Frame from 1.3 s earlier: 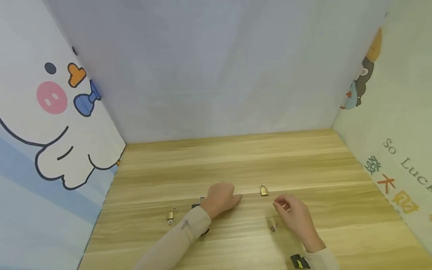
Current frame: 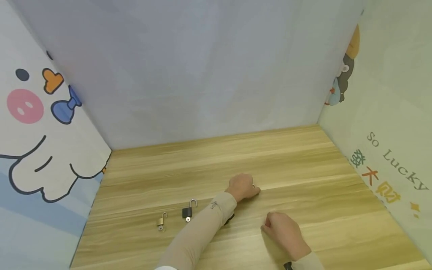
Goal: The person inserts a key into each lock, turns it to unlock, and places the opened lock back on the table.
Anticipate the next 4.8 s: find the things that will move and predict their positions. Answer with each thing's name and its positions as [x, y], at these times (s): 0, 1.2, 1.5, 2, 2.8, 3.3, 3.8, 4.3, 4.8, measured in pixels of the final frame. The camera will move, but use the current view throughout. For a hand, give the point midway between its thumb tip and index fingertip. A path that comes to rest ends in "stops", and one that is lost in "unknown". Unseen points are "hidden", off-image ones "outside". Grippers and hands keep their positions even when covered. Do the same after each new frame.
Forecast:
brass padlock: [255, 187] [250, 188] [250, 188] [251, 187] [251, 188] [250, 188] [250, 187] [248, 188] [245, 193]
small key with ring: hidden [263, 223] [261, 217] [256, 205] [253, 199] [251, 199] [249, 198] [247, 198] hidden
left hand: [249, 186] [244, 187] [244, 187] [245, 187] [244, 187] [243, 188] [245, 187] [241, 188] [237, 191]
right hand: [260, 222] [260, 220] [257, 215] [252, 200] [250, 195] [246, 196] [245, 195] [246, 196] [253, 191]

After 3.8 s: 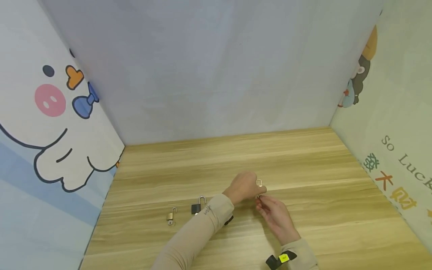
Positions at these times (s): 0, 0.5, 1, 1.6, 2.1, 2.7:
brass padlock: [259, 187] [257, 187] [254, 193] [254, 195] stops
left hand: [254, 187] [250, 187] [246, 190] [246, 192] [246, 192] [250, 194]
right hand: [254, 194] [254, 195] [262, 190] [258, 192] [258, 195] [262, 193]

